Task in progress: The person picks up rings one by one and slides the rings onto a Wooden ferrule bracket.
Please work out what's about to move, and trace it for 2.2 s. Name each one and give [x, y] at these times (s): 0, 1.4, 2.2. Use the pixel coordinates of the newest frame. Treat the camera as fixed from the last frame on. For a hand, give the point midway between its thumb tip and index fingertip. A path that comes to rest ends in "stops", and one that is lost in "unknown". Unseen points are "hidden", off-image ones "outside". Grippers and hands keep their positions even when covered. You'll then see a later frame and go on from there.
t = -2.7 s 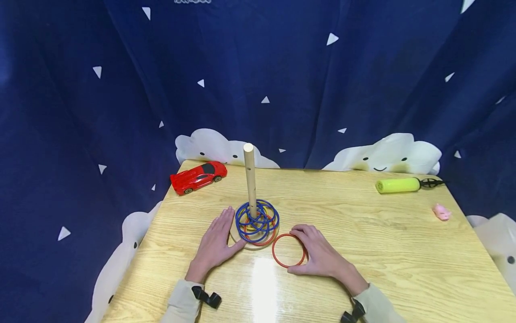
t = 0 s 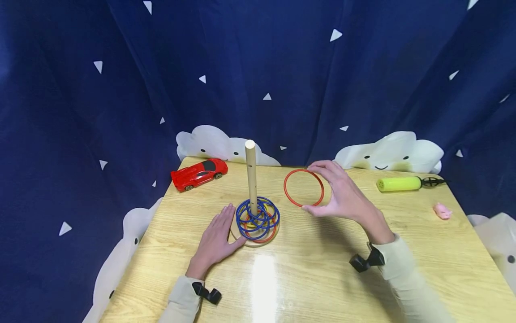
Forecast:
red plastic ring: [304, 188] [257, 166] [257, 219]
right hand: [307, 190] [262, 167] [257, 209]

